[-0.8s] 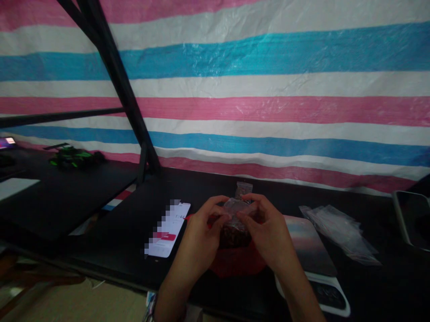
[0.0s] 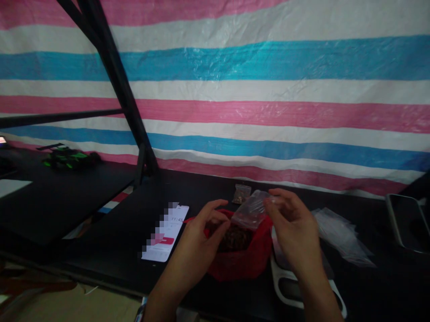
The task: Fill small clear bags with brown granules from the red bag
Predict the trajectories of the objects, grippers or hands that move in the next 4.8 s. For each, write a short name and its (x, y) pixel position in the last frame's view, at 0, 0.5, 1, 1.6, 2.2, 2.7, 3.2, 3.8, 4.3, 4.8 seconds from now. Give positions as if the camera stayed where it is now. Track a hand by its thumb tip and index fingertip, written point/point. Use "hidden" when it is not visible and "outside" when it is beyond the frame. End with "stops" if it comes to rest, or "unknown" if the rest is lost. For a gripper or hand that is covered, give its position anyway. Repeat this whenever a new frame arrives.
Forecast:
small clear zip bag: (252, 210) (337, 224) hidden hidden hidden hidden hidden hidden hidden hidden
small clear zip bag: (242, 194) (242, 194) (242, 194) (242, 194) (248, 189) (245, 218) (250, 214) (244, 216) (237, 220) (232, 219)
left hand: (226, 219)/(227, 203) (217, 211)/(217, 205) (223, 210)/(222, 208) (241, 228)/(252, 229) (238, 215)/(246, 215) (247, 211)/(247, 224) (244, 206)/(245, 208) (233, 215)/(236, 205) (230, 213)/(233, 212) (225, 216)/(233, 214)
right hand: (268, 199)/(271, 196) (340, 215)/(351, 210) (321, 223)/(317, 220) (254, 190)/(250, 188) (247, 185)/(250, 198) (243, 219)/(245, 225) (262, 201)/(260, 199) (253, 210)/(249, 205) (242, 224)/(235, 213) (240, 223)/(233, 210)

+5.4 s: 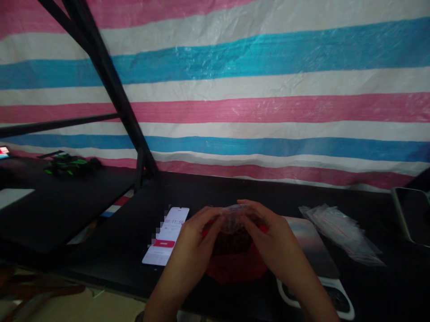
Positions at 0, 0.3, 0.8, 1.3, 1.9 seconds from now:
small clear zip bag: (233, 218) (233, 218) (232, 218) (253, 195) (328, 218)
left hand: (223, 217)/(233, 215) (224, 216)/(234, 213) (223, 213)/(231, 211) (206, 202)/(208, 201) (206, 223)/(205, 212)
right hand: (241, 215)/(233, 202) (241, 216)/(231, 203) (239, 218)/(232, 215) (267, 204)/(270, 200) (331, 209)/(328, 212)

